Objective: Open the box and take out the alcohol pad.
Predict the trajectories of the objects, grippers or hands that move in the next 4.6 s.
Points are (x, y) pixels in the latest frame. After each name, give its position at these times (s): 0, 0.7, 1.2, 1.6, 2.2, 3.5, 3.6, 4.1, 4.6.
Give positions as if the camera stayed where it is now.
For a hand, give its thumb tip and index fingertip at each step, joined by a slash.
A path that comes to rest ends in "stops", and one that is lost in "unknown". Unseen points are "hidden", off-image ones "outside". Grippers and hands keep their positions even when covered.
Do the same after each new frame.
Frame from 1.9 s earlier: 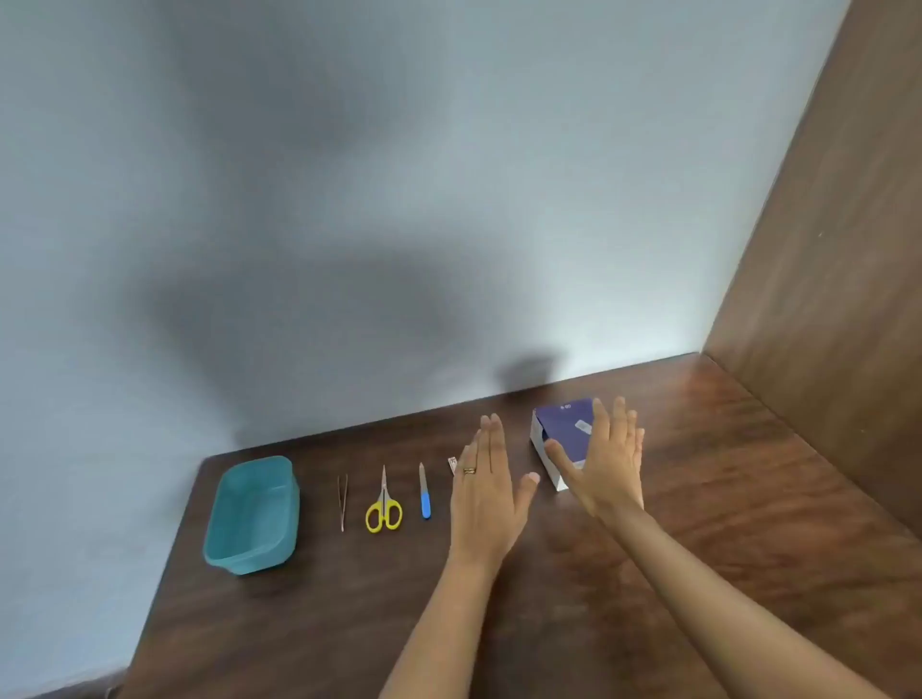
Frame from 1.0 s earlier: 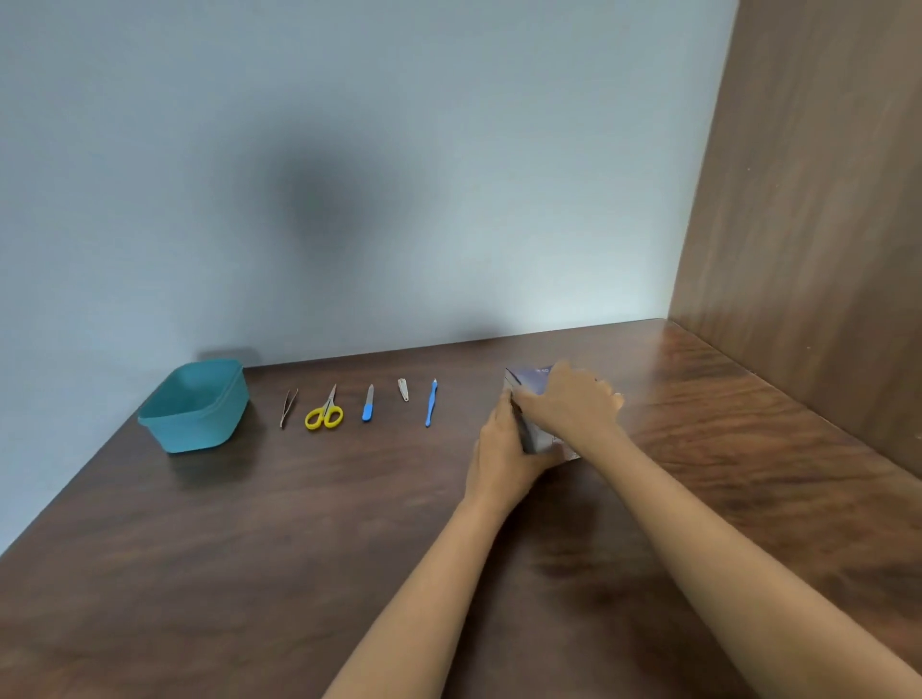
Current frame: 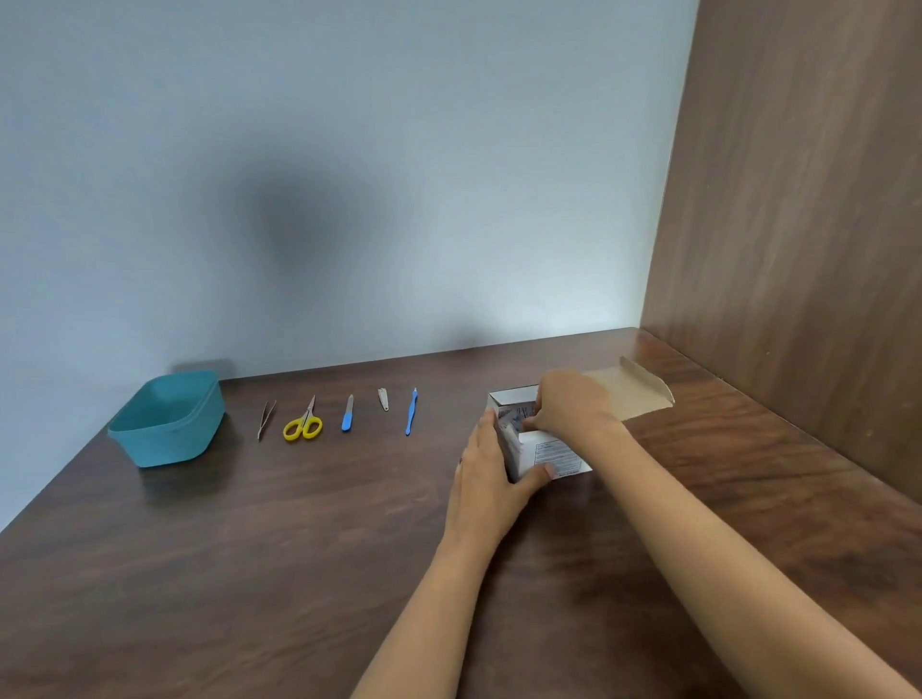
white cardboard box with purple lid: (539, 435) (551, 424) (572, 416) stops
printed alcohol pad wrapper: hidden (545, 379) (553, 344) (504, 407) (499, 416) (489, 420) (488, 424) (495, 419) (494, 450)
left hand: (553, 465)/(490, 402) (546, 449)/(514, 434) (544, 442)/(535, 422) (501, 418)/(514, 414) (501, 426)/(509, 417) (487, 415)/(496, 412) (486, 415)/(495, 405) (494, 418)/(500, 419) (476, 408)/(454, 409)
right hand: (522, 418)/(542, 403) (561, 367)/(558, 376) (566, 357)/(566, 367) (515, 421)/(526, 401) (506, 423)/(517, 414) (507, 441)/(495, 411) (511, 438)/(498, 419) (514, 423)/(523, 425) (522, 418)/(524, 419)

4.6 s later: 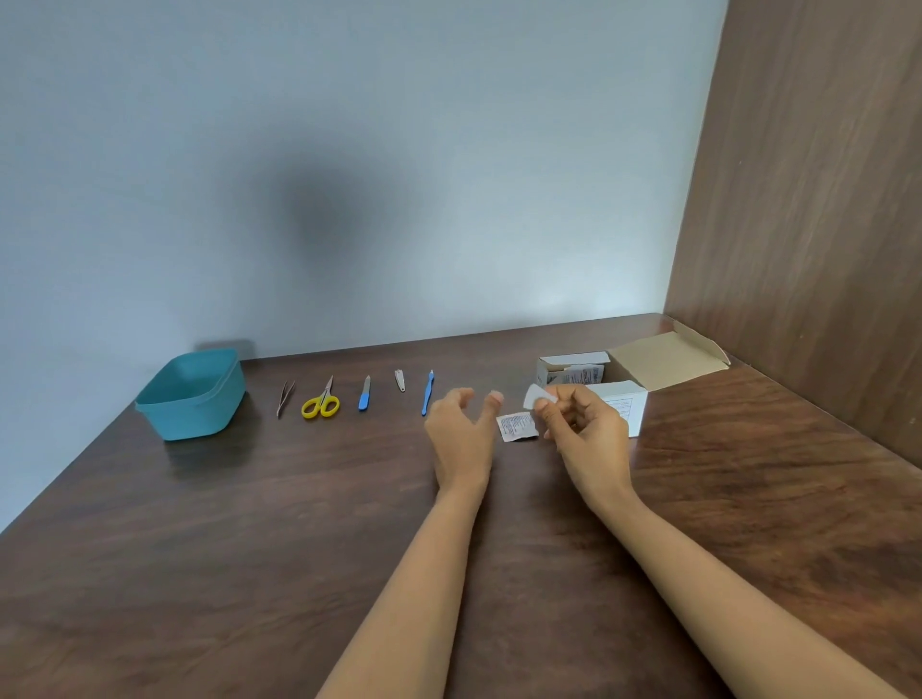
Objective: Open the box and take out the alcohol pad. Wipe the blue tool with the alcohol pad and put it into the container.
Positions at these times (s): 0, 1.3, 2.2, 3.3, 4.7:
small white alcohol pad: (537, 398) (520, 410) (510, 412) stops
long thin blue tool with metal tip: (428, 393) (480, 434) (478, 446) (485, 447) (486, 445)
left hand: (492, 389)/(471, 390) (454, 468)/(454, 466) (449, 472)/(456, 472) (459, 478)/(466, 477) (459, 479)/(467, 484)
right hand: (539, 398)/(541, 398) (520, 410)/(509, 408) (504, 417)/(503, 411) (513, 409)/(503, 412) (513, 415)/(500, 413)

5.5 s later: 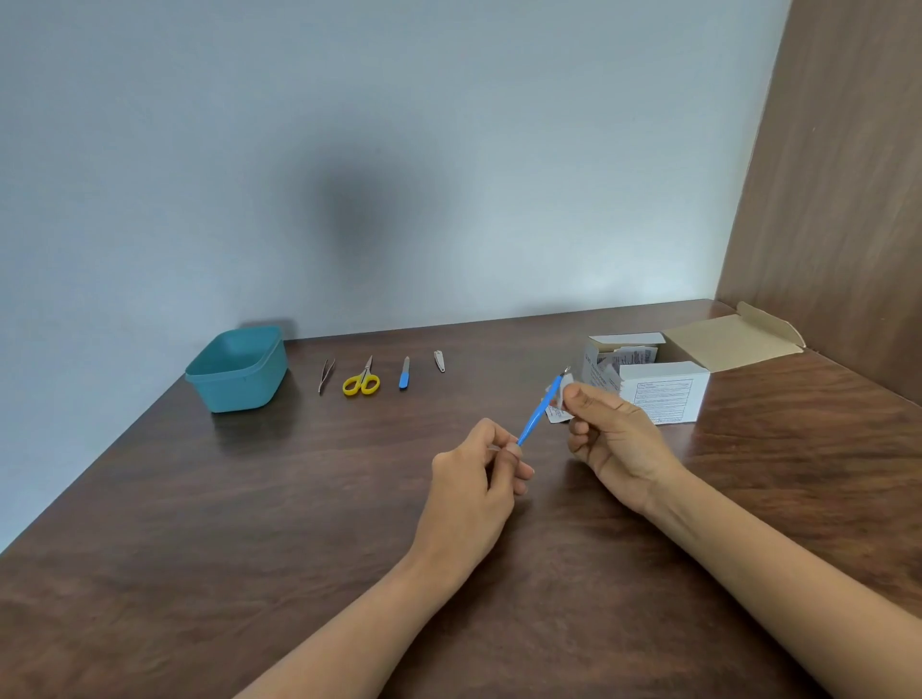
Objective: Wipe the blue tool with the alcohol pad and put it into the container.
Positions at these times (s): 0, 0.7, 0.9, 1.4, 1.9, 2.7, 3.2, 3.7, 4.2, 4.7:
small white alcohol pad: (563, 389) (566, 396) (570, 395) (564, 399) (562, 402) (565, 396) (563, 402) (544, 418) (547, 423) (543, 412)
long thin blue tool with metal tip: (539, 411) (553, 429) (551, 425) (551, 427) (550, 427) (549, 428) (550, 429) (544, 422) (543, 428) (543, 417)
left hand: (506, 447)/(518, 459) (530, 458)/(533, 473) (527, 456)/(528, 472) (532, 456)/(530, 472) (531, 456)/(530, 471) (529, 457)/(528, 473) (530, 457)/(529, 472) (530, 457)/(523, 471) (535, 465)/(521, 472) (531, 451)/(527, 470)
right hand: (564, 391)/(555, 392) (566, 384)/(553, 398) (566, 386)/(553, 390) (565, 384)/(550, 392) (562, 386)/(553, 391) (566, 385)/(546, 392) (564, 385)/(551, 397) (539, 406)/(526, 418) (541, 403)/(529, 412) (543, 403)/(521, 404)

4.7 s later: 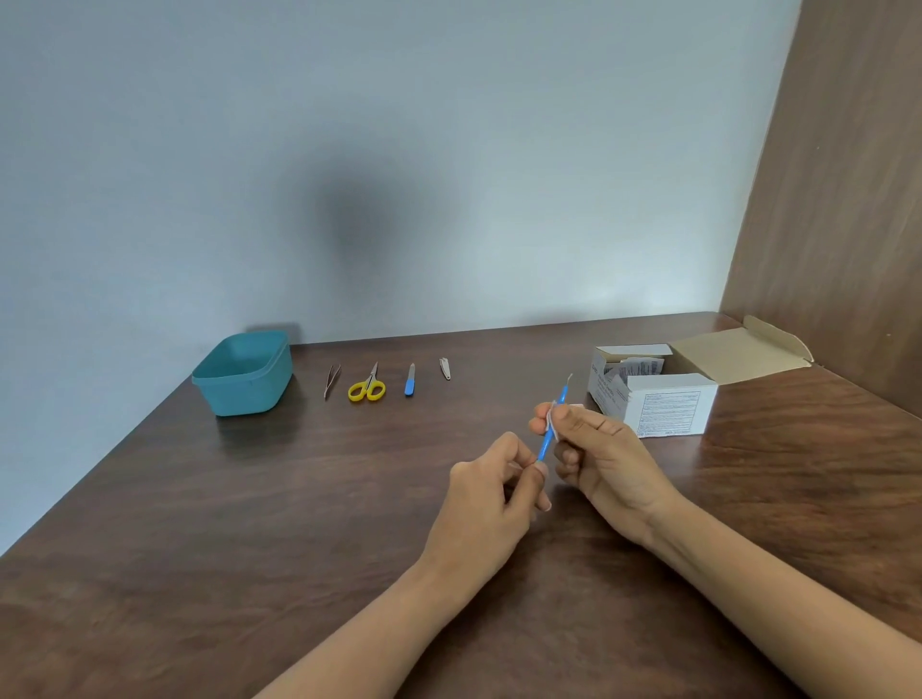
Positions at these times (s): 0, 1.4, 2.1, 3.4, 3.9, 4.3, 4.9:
small white alcohol pad: (552, 422) (579, 405) (573, 400) (572, 416) (575, 414) (561, 425) (574, 412)
right hand: (552, 412)/(529, 413) (581, 389)/(555, 390) (569, 397)/(558, 390) (569, 400)/(559, 406) (573, 399)/(570, 397) (572, 415)/(545, 406) (572, 401)/(561, 397)

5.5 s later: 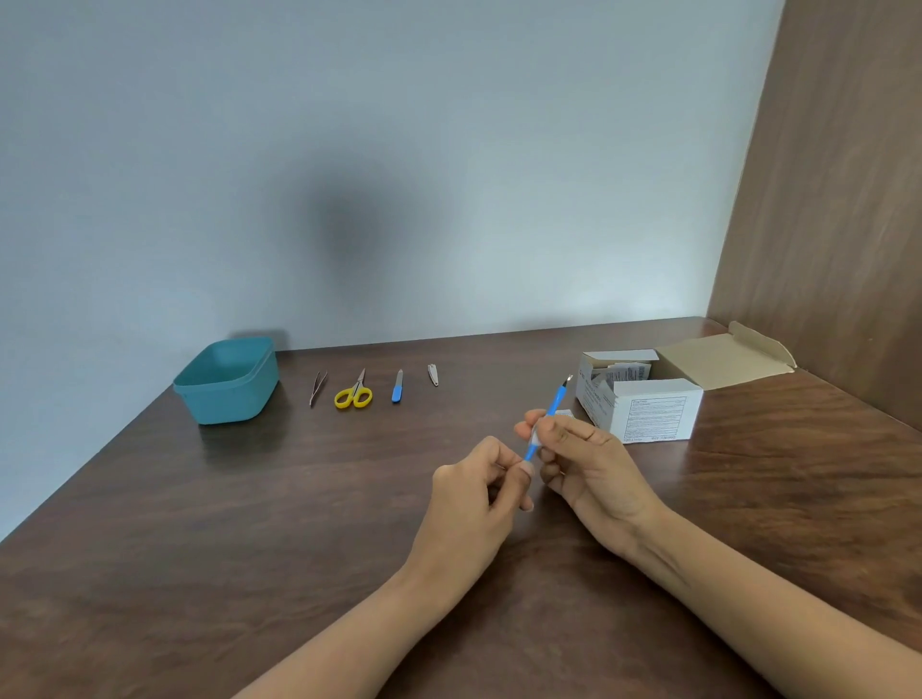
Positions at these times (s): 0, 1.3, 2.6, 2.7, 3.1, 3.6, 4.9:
small white alcohol pad: (536, 437) hidden (501, 489) (501, 485) (498, 482) (496, 481) (489, 474)
long thin blue tool with metal tip: (546, 422) (506, 466) (475, 438) stops
left hand: (525, 463)/(524, 482) (500, 431)/(521, 434) (465, 416)/(486, 424) (463, 416)/(484, 424) stops
right hand: (536, 426)/(521, 422) (498, 466)/(486, 489) (492, 468)/(482, 486) (495, 465)/(481, 482) (492, 471)/(489, 481) (492, 488)/(490, 483) (484, 480)/(490, 462)

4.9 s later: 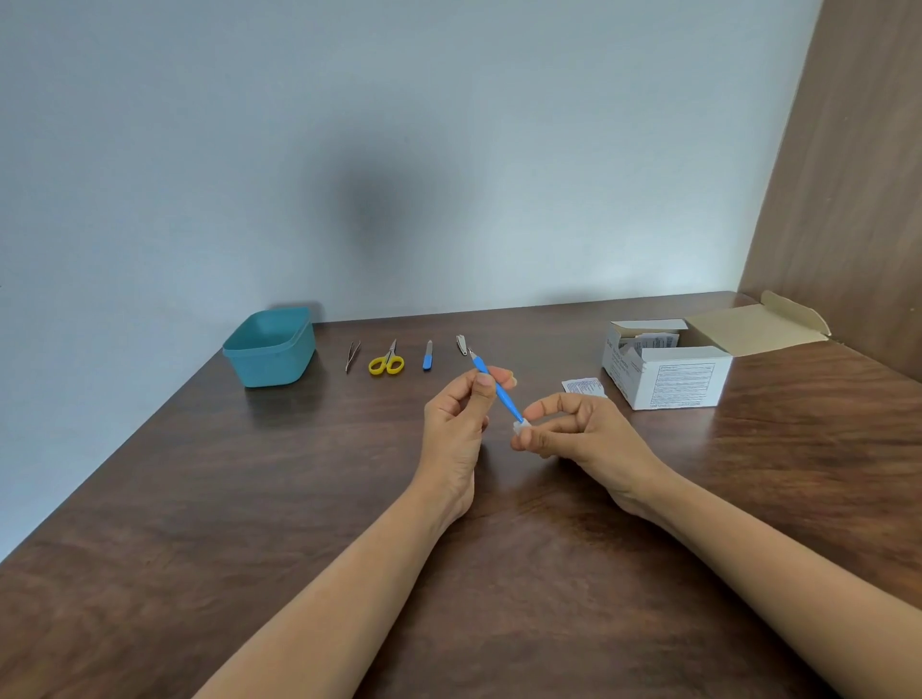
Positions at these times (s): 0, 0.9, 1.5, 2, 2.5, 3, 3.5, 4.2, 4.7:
small white alcohol pad: (520, 429) (526, 428) (524, 423) (527, 422) (529, 423) (525, 426) (527, 423) (546, 402) (561, 391)
long thin blue tool with metal tip: (501, 393) (499, 389) (501, 391) (500, 387) (503, 388) (502, 390) (513, 391) (550, 396) (568, 378)
left hand: (491, 370)/(517, 380) (489, 370)/(506, 374) (493, 371)/(510, 373) (494, 369)/(513, 372) (497, 371)/(515, 374) (494, 372)/(511, 372) (508, 378)/(526, 381) (508, 382)/(523, 393) (555, 416)/(568, 429)
right hand: (516, 434)/(520, 420) (525, 425)/(522, 415) (523, 429)/(525, 412) (531, 425)/(526, 410) (532, 420)/(527, 411) (527, 432)/(534, 414) (528, 426)/(524, 416) (543, 397)/(533, 395) (558, 386)/(545, 389)

